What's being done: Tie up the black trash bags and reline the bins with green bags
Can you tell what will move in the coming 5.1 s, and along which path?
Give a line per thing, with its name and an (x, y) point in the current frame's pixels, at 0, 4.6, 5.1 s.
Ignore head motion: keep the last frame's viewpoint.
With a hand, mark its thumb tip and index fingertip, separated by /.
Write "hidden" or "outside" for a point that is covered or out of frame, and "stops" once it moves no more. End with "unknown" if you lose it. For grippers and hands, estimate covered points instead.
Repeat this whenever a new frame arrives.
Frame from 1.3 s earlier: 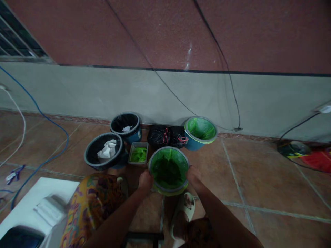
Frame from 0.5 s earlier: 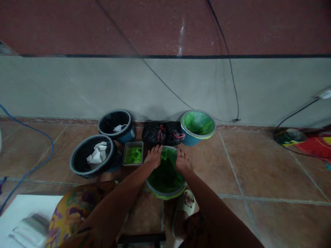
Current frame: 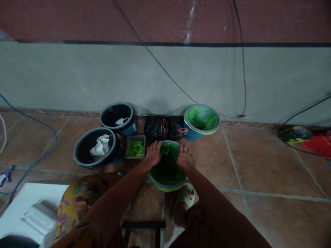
large blue bin with green liner: (168, 167) (248, 144) (225, 126)
small blue bin with green liner: (201, 123) (201, 123) (193, 122)
left hand: (160, 155)/(160, 142) (193, 125)/(191, 129) (183, 128)/(182, 128)
right hand: (180, 156)/(181, 145) (245, 155)/(245, 156) (228, 134)/(227, 134)

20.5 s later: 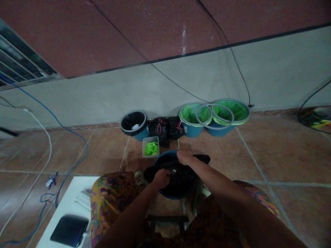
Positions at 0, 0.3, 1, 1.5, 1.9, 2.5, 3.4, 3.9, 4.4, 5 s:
left hand: (169, 178)/(171, 179) (168, 179)/(170, 180) (169, 174)/(173, 173) (167, 172)/(170, 172) (164, 170)/(170, 163) (168, 171)/(168, 168) (177, 164)/(178, 158) (170, 165)/(170, 162) (183, 165)/(180, 156) (176, 169)/(170, 158)

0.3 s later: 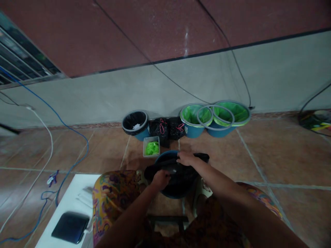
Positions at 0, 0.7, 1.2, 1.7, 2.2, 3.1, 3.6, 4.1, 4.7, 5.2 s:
left hand: (169, 178)/(171, 180) (169, 173)/(173, 173) (167, 171)/(170, 171) (165, 169)/(170, 162) (169, 170)/(169, 168) (178, 163)/(179, 158) (171, 164)/(171, 161) (183, 164)/(181, 156) (177, 168)/(171, 157) (167, 160)/(170, 162)
right hand: (177, 161)/(179, 159) (175, 158)/(174, 158) (172, 166)/(168, 163) (167, 173)/(162, 166) (167, 165)/(165, 163) (166, 159)/(164, 157) (174, 147)/(171, 144) (167, 155)/(164, 152) (172, 150)/(166, 144) (175, 146)/(171, 140)

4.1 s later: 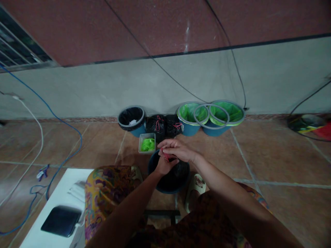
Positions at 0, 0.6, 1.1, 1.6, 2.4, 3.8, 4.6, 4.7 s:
left hand: (178, 161)/(175, 153) (171, 165)/(166, 154) (162, 156)/(165, 159) (152, 149)/(154, 152) (172, 166)/(174, 168) (164, 163)/(167, 162) (163, 160)/(164, 162) (163, 159)/(164, 162)
right hand: (162, 151)/(159, 148) (167, 146)/(162, 140) (171, 142)/(166, 137) unknown

